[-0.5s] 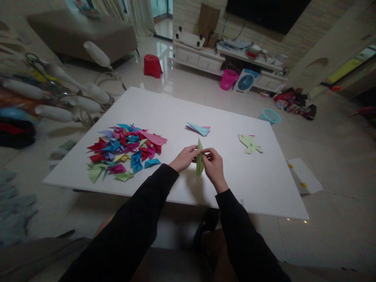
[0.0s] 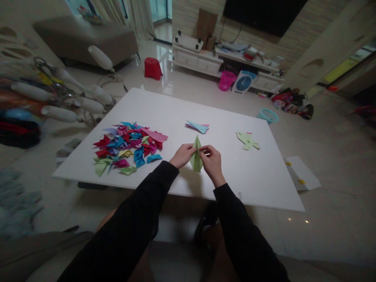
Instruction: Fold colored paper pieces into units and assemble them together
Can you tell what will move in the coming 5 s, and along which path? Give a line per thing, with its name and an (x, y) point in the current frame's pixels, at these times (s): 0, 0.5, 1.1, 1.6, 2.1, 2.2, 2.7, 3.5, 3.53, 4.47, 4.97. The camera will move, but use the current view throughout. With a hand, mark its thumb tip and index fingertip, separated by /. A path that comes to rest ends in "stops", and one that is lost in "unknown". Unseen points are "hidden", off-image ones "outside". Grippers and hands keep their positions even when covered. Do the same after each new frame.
light green folded paper: (197, 156) (195, 157) (200, 151) (196, 161) (198, 160) (197, 160) (198, 167) (192, 158) (193, 158) (196, 127) (200, 128)
left hand: (197, 149)/(198, 153) (189, 149)/(191, 154) (199, 146)/(201, 145) (194, 146)/(191, 147) (199, 142)/(196, 142) (199, 141)/(197, 143) (192, 142)/(192, 146) (182, 144)/(179, 145) (181, 144)/(178, 145) (175, 139)/(174, 137) (173, 138)/(174, 136)
right hand: (201, 152)/(199, 151) (203, 152)/(203, 152) (199, 149)/(200, 149) (196, 157)/(197, 156) (196, 152)/(198, 151) (196, 152)/(198, 151) (194, 160)/(196, 155) (187, 160)/(187, 159) (187, 159)/(187, 159) (194, 125)/(196, 127) (172, 132)/(172, 131)

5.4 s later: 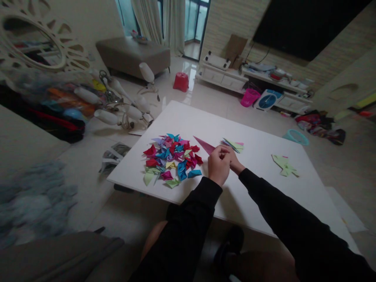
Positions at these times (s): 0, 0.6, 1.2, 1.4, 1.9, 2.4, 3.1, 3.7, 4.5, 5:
pink folded paper: (211, 155) (240, 166) (262, 178) (263, 181) (258, 182) (251, 181) (253, 184) (253, 180) (244, 180) (248, 182)
left hand: (228, 155)/(230, 153) (245, 157)/(237, 156) (272, 173)/(264, 166) (272, 175)/(266, 169) (267, 172)/(259, 172) (264, 175)/(254, 173) (263, 186)/(258, 174) (265, 183)/(257, 172) (255, 180)/(249, 172) (260, 182)/(253, 175)

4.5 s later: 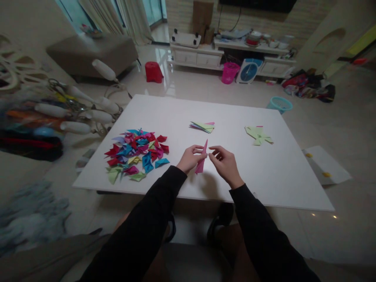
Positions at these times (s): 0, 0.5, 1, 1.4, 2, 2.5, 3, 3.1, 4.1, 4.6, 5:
pink folded paper: (202, 159) (203, 160) (208, 162) (212, 158) (215, 163) (211, 164) (198, 160) (193, 161) (170, 152) (167, 154) (172, 139)
left hand: (209, 156)/(206, 150) (212, 157)/(209, 152) (213, 158)/(210, 153) (213, 158)/(210, 151) (213, 158)/(210, 151) (209, 158)/(208, 151) (202, 154)/(200, 157) (201, 154)/(200, 157) (186, 149)/(183, 147) (181, 148)/(181, 151) (175, 143)/(178, 146)
right hand: (209, 153)/(209, 152) (208, 151)/(211, 148) (210, 152)/(212, 145) (220, 145)/(222, 137) (214, 153)/(215, 152) (215, 154)/(212, 154) (206, 147)/(207, 152) (203, 147)/(204, 152) (190, 155)/(189, 154) (186, 155)/(183, 151) (188, 139)/(187, 140)

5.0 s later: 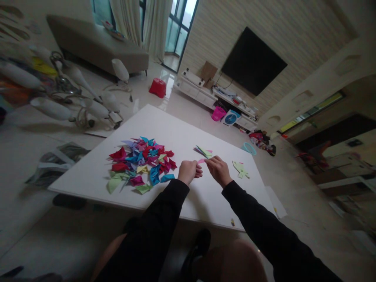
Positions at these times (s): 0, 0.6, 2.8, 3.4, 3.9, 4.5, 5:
pink folded paper: (202, 161) (205, 148) (206, 152) stops
blue origami unit: hidden hidden hidden hidden (203, 177) (215, 182) (204, 185)
left hand: (199, 163)/(200, 167) (200, 167)/(203, 172) (202, 157)/(199, 154) (170, 159)/(174, 162) (198, 159)/(201, 165) (212, 180)/(210, 180) (199, 184)/(198, 182)
right hand: (207, 163)/(203, 163) (207, 149)/(207, 151) unknown

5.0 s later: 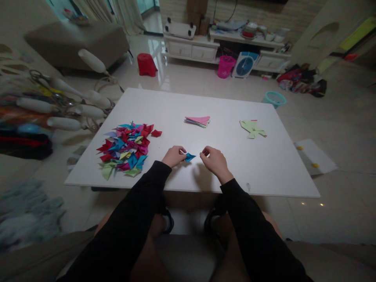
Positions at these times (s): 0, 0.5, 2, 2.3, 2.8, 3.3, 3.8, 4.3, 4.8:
blue origami unit: (190, 157) (190, 166) (189, 163) (190, 163) (190, 164) stops
magenta origami unit: hidden hidden hidden hidden (177, 143) (192, 146) (197, 148) (203, 147) (195, 160)
left hand: (187, 157)/(187, 156) (187, 163)/(187, 163) (167, 151)/(158, 150) (162, 152)/(153, 151) (179, 149)/(180, 149) (188, 155)/(191, 155) (191, 158)/(194, 160) (185, 155)/(187, 154) (186, 162)/(191, 157)
right hand: (202, 154)/(202, 155) (198, 161)/(198, 161) (192, 167)/(191, 163) (192, 166)/(191, 163) (193, 170)/(191, 166) (194, 153)/(195, 147) (196, 152)/(194, 151) (207, 147)/(206, 149) (198, 159)/(198, 161)

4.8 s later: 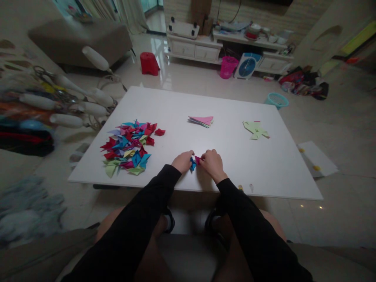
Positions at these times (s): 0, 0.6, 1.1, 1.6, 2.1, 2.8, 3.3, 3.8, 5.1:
red origami unit: (150, 141) (150, 141) (150, 141) (154, 139) (190, 158) (186, 163) (188, 156) (192, 160) (190, 164)
left hand: (189, 161)/(194, 156) (189, 158)/(192, 154) (161, 148)/(154, 148) (165, 147)/(160, 148) (189, 160)/(189, 162) (184, 163)/(183, 158) (186, 158)/(188, 153) (191, 161)/(193, 158) (139, 155)/(139, 153)
right hand: (201, 158)/(202, 161) (200, 160)/(200, 160) (201, 160)/(201, 158) (205, 157)/(205, 156) (206, 156)/(205, 156) (201, 162)/(201, 163) (201, 167)/(202, 167) (199, 168)/(200, 168) (203, 162)/(204, 161)

